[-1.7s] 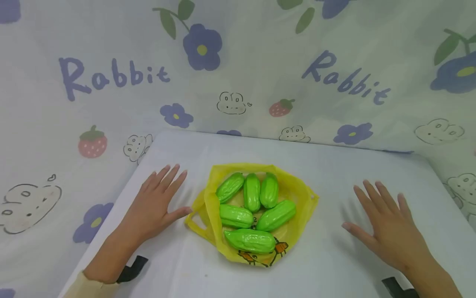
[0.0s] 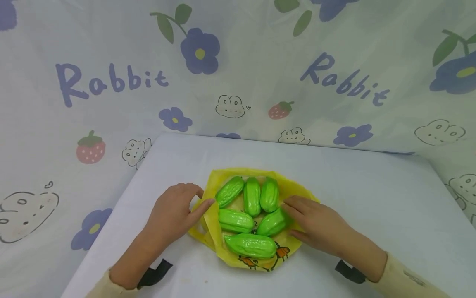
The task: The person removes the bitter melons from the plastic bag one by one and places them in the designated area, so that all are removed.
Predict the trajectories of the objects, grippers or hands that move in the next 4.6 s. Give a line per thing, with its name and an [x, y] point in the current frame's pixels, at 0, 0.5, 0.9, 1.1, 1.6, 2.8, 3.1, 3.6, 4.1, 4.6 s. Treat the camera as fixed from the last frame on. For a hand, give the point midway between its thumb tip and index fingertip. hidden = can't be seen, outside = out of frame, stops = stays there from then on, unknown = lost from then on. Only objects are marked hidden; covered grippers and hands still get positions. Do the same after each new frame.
green bitter melon: [274, 222] [273, 223] [272, 223] [272, 223] [273, 222] [315, 200] [328, 194] [337, 192] [338, 197] [337, 198]
right hand: [279, 221] [277, 223] [277, 223] [277, 225] [279, 225] [317, 208] [332, 205] [338, 203] [339, 207] [339, 208]

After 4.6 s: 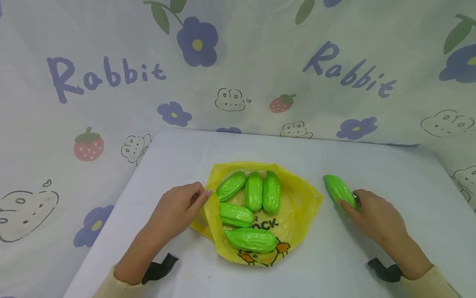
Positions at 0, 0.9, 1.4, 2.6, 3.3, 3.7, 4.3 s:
right hand: [342, 202] [313, 192] [281, 199] [272, 203] [270, 206] [272, 207] [275, 209]

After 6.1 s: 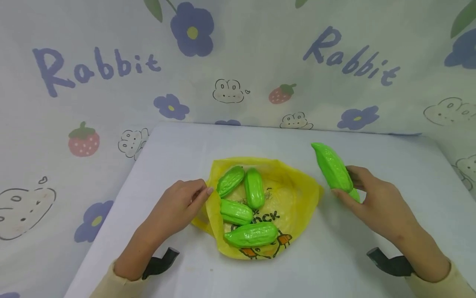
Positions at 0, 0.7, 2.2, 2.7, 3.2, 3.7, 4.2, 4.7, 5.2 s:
green bitter melon: [332, 168] [359, 168] [354, 179] stops
right hand: [334, 183] [361, 180] [361, 189] [357, 185] [319, 193] [272, 218] [259, 235] stops

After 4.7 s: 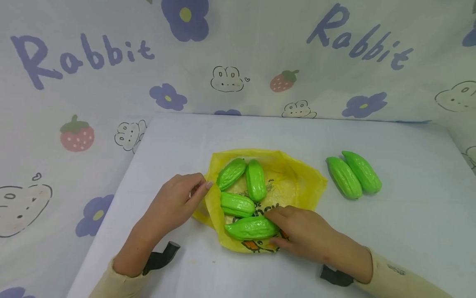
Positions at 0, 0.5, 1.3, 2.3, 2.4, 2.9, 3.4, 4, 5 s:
green bitter melon: [252, 228] [255, 228] [266, 221] [321, 182] [326, 178] [339, 173] [339, 175] [335, 178] [335, 181]
left hand: [197, 192] [196, 193] [193, 192] stops
right hand: [260, 232] [263, 230] [274, 229] [331, 198] [336, 196] [346, 190] [343, 191] [338, 197] [338, 200]

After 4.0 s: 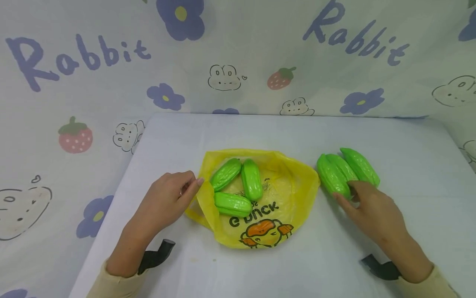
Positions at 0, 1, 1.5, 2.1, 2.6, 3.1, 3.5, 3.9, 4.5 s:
green bitter melon: [251, 180] [251, 180] [251, 180] [251, 180] [249, 177] [251, 176] [252, 180] [254, 183] [256, 191]
right hand: [336, 195] [336, 198] [328, 184] [257, 192] [247, 195] [252, 190] [255, 194] [257, 198] [259, 202]

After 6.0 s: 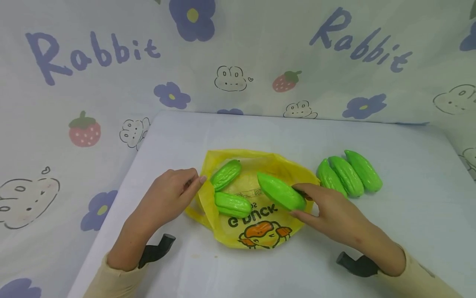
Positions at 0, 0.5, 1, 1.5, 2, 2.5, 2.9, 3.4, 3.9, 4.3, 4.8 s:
green bitter melon: [282, 192] [299, 189] [324, 180] [358, 171] [386, 157] [388, 162] [383, 164] [380, 167] [380, 167] [380, 163] [380, 163]
right hand: [284, 203] [301, 201] [327, 194] [360, 187] [389, 171] [395, 172] [390, 173] [388, 174] [388, 170] [372, 164] [325, 166]

